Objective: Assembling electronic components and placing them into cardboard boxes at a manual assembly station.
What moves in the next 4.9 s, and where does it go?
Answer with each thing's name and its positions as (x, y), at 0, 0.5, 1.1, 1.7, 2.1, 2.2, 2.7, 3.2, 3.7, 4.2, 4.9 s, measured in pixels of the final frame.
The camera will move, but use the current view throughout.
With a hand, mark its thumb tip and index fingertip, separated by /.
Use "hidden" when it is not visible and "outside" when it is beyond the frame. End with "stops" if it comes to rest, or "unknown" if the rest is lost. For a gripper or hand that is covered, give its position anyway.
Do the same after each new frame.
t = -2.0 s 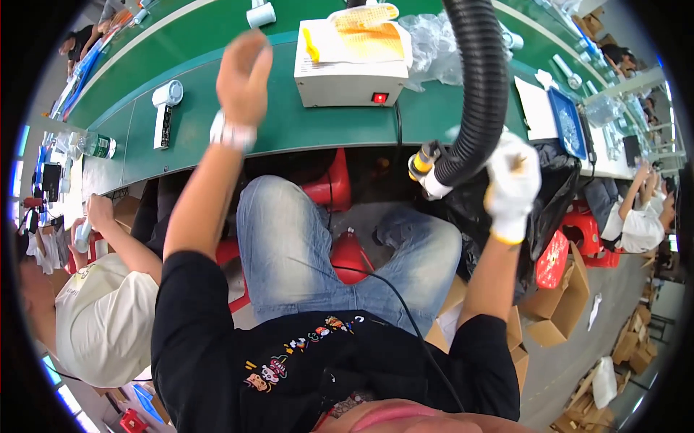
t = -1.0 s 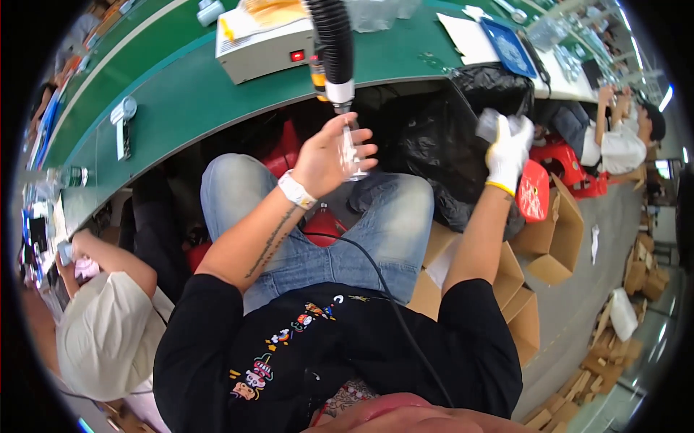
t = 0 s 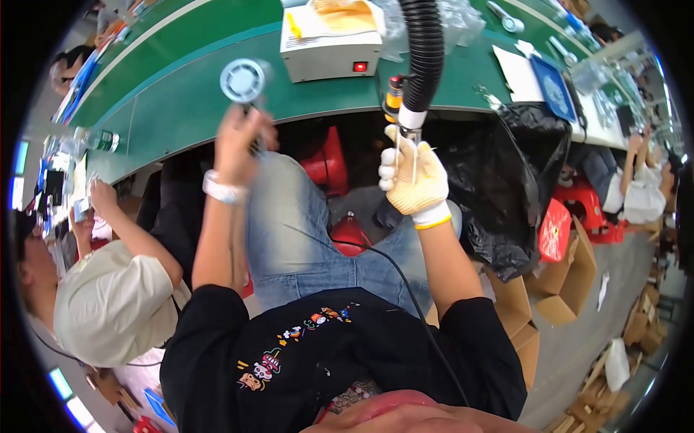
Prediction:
light blue handheld fan: (246, 95) (379, 130) (396, 160) (373, 160) (361, 236) (349, 261) (357, 243) (305, 188) (230, 9) (262, 4) (262, 4)
clear plastic handle cover: (407, 157) (395, 195) (403, 189) (391, 184) (377, 235) (364, 258) (365, 245) (316, 187) hidden hidden hidden
small clear plastic bag: hidden hidden hidden hidden hidden hidden hidden hidden hidden (464, 46) (384, 192)
left hand: (249, 110)/(261, 103) (390, 143)/(396, 133) (401, 185)/(399, 148) (343, 141)/(355, 121) (354, 242)/(354, 221) (347, 267)/(348, 251) (339, 247)/(345, 222) (260, 186)/(263, 159) (239, 21)/(240, 6) (321, 168)/(328, 159) (352, 144)/(365, 137)
right hand: (421, 148)/(390, 132) (385, 212)/(404, 180) (386, 194)/(404, 163) (397, 197)/(397, 164) (379, 256)/(370, 231) (373, 270)/(367, 256) (373, 265)/(372, 253) (386, 208)/(367, 205) (446, 166)/(446, 157) (471, 60)/(473, 47) (379, 187)/(389, 160)

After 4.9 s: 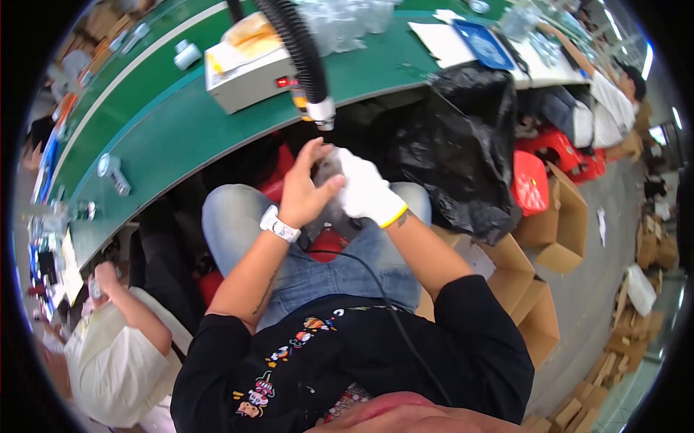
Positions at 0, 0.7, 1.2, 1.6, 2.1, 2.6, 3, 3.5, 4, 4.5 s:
light blue handheld fan: (112, 172) (112, 172) (112, 172) (107, 169) (330, 145) (295, 144) (303, 163) (300, 184) (325, 243) (151, 84)
clear plastic handle cover: (329, 171) (327, 159) (313, 145) (330, 140) (355, 187) (333, 187) (330, 187) (326, 188) (350, 242) (156, 75)
small clear plastic bag: (331, 189) (452, 139) hidden hidden hidden hidden hidden hidden hidden hidden
left hand: (290, 156)/(301, 146) (298, 147)/(299, 138) (217, 154)/(207, 152) (122, 173)/(112, 177) (329, 143)/(328, 125) (312, 166)/(296, 141) (312, 164)/(284, 135) (294, 168)/(291, 148) (332, 265)/(323, 238) (152, 93)/(139, 89)
right hand: (324, 186)/(327, 159) (427, 169)/(433, 149) (308, 165)/(309, 127) (336, 157)/(320, 136) (347, 207)/(356, 171) (323, 204)/(326, 170) (321, 200)/(323, 162) (332, 200)/(326, 157) (353, 252)/(350, 240) (338, 40)/(344, 23)

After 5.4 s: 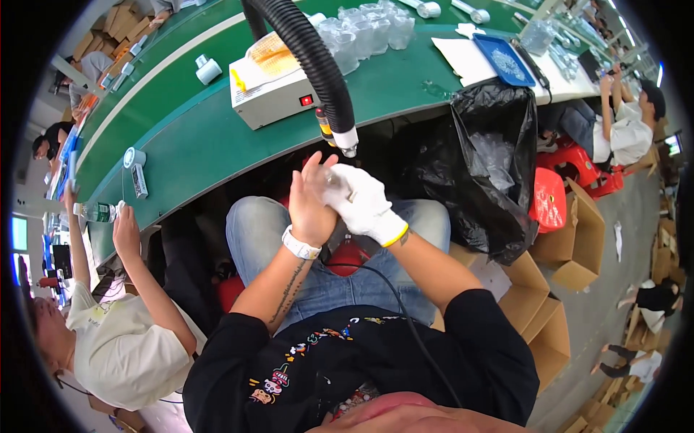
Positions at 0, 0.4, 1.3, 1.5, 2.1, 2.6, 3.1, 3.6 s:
light blue handheld fan: (136, 170) (136, 170) (136, 170) (136, 170) (268, 172) (331, 157) (325, 164) (318, 195)
clear plastic handle cover: (331, 184) (333, 180) (343, 181) (344, 178) (370, 160) (387, 203) (373, 188) (323, 202)
small clear plastic bag: (329, 186) (368, 231) hidden hidden hidden hidden hidden hidden
left hand: (308, 171)/(328, 156) (315, 161)/(324, 148) (266, 188)/(252, 173) (158, 158)/(135, 163) (280, 173)/(281, 157) (347, 157)/(343, 149) (330, 165)/(320, 148) (294, 191)/(266, 160)
right hand: (329, 195)/(330, 170) (383, 207)/(379, 198) (343, 163)/(335, 147) (346, 159)/(338, 142) (388, 154)/(384, 138) (404, 206)/(416, 188) (376, 195)/(384, 176) (345, 197)/(324, 192)

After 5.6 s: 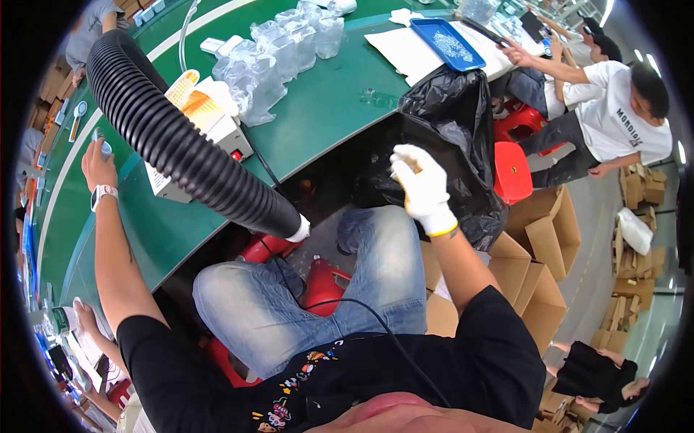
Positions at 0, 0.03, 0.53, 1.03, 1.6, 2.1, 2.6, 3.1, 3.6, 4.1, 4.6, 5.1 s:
light blue handheld fan: (103, 146) (107, 146) (129, 142) (129, 142) (129, 142) (129, 142) (129, 142) (129, 142) (129, 142) hidden hidden hidden
clear plastic handle cover: hidden hidden hidden (300, 242) (328, 235) (313, 237) (307, 218) (250, 233) (258, 229) (252, 243) (296, 248) (294, 262)
small clear plastic bag: hidden hidden hidden (300, 245) (335, 279) (457, 148) hidden hidden hidden hidden hidden hidden
black trash bag: (455, 152) (455, 152) (455, 152) (455, 152) (455, 152) (455, 152) (505, 174) (466, 168) (468, 169) (462, 165) (469, 182) (469, 182)
left hand: (112, 150)/(97, 138) (115, 150)/(103, 135) (154, 194)/(131, 185) (266, 226)/(296, 207) (320, 231)/(318, 210) (291, 232)/(295, 204) (253, 225)/(264, 198) (245, 217)/(238, 196) (249, 220)/(239, 200) (252, 231)/(241, 212) (307, 257)/(304, 235) (295, 271)/(289, 255)
right hand: (394, 170)/(395, 156) (397, 161)/(399, 147) (298, 78)/(295, 58) (306, 256)/(307, 232) (340, 263)/(326, 233) (451, 165)/(450, 160) (463, 233)/(463, 231) (506, 219)/(508, 210) (524, 254)/(513, 249) (459, 238)/(457, 230) (351, 167)/(360, 136) (340, 135)/(335, 115)

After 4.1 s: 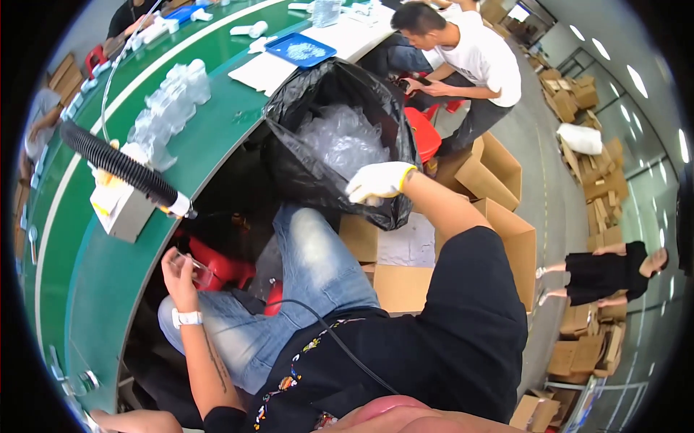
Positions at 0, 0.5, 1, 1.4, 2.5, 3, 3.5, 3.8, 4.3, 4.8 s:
clear plastic handle cover: (191, 270) (227, 263) (234, 280) (212, 278) hidden hidden hidden hidden hidden hidden
black trash bag: (338, 141) (352, 150) stops
left hand: (186, 259)/(175, 248) (239, 267)/(230, 250) (237, 287)/(228, 275) (216, 279)/(202, 272) (302, 250)/(305, 237) (212, 276)/(203, 266) (185, 293)/(174, 279) (211, 273)/(203, 258) (207, 281)/(195, 270) (194, 268)/(187, 267)
right hand: (355, 197)/(354, 193) (230, 172)/(227, 146) (225, 156)/(217, 143) (258, 169)/(256, 158) (199, 293)/(191, 280) (214, 295)/(198, 271) (221, 285)/(212, 275) (267, 248)/(262, 241) (203, 282)/(192, 270) (268, 253)/(269, 250)

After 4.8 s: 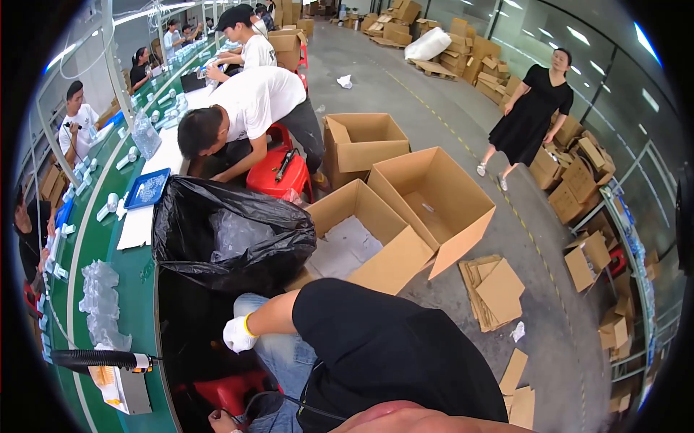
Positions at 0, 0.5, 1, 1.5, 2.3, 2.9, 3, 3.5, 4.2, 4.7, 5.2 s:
clear plastic handle cover: hidden hidden hidden hidden (214, 350) (150, 294) (131, 286) (140, 267) (191, 305) (164, 307) (141, 308)
left hand: (218, 406)/(214, 409) (224, 412)/(214, 412) (204, 400)/(196, 399) (199, 384)/(195, 381) (207, 356)/(196, 355) outside outside outside (218, 419)/(214, 419) (217, 420)/(215, 422) outside
right hand: (243, 353)/(243, 350) (250, 351)/(251, 349) (249, 347)/(250, 346) (254, 374)/(254, 372) (221, 373)/(213, 373) (148, 320)/(143, 310) (132, 308)/(131, 298) (134, 296)/(131, 285) (180, 321)/(172, 303) (132, 301)/(128, 294) (213, 370)/(211, 371)

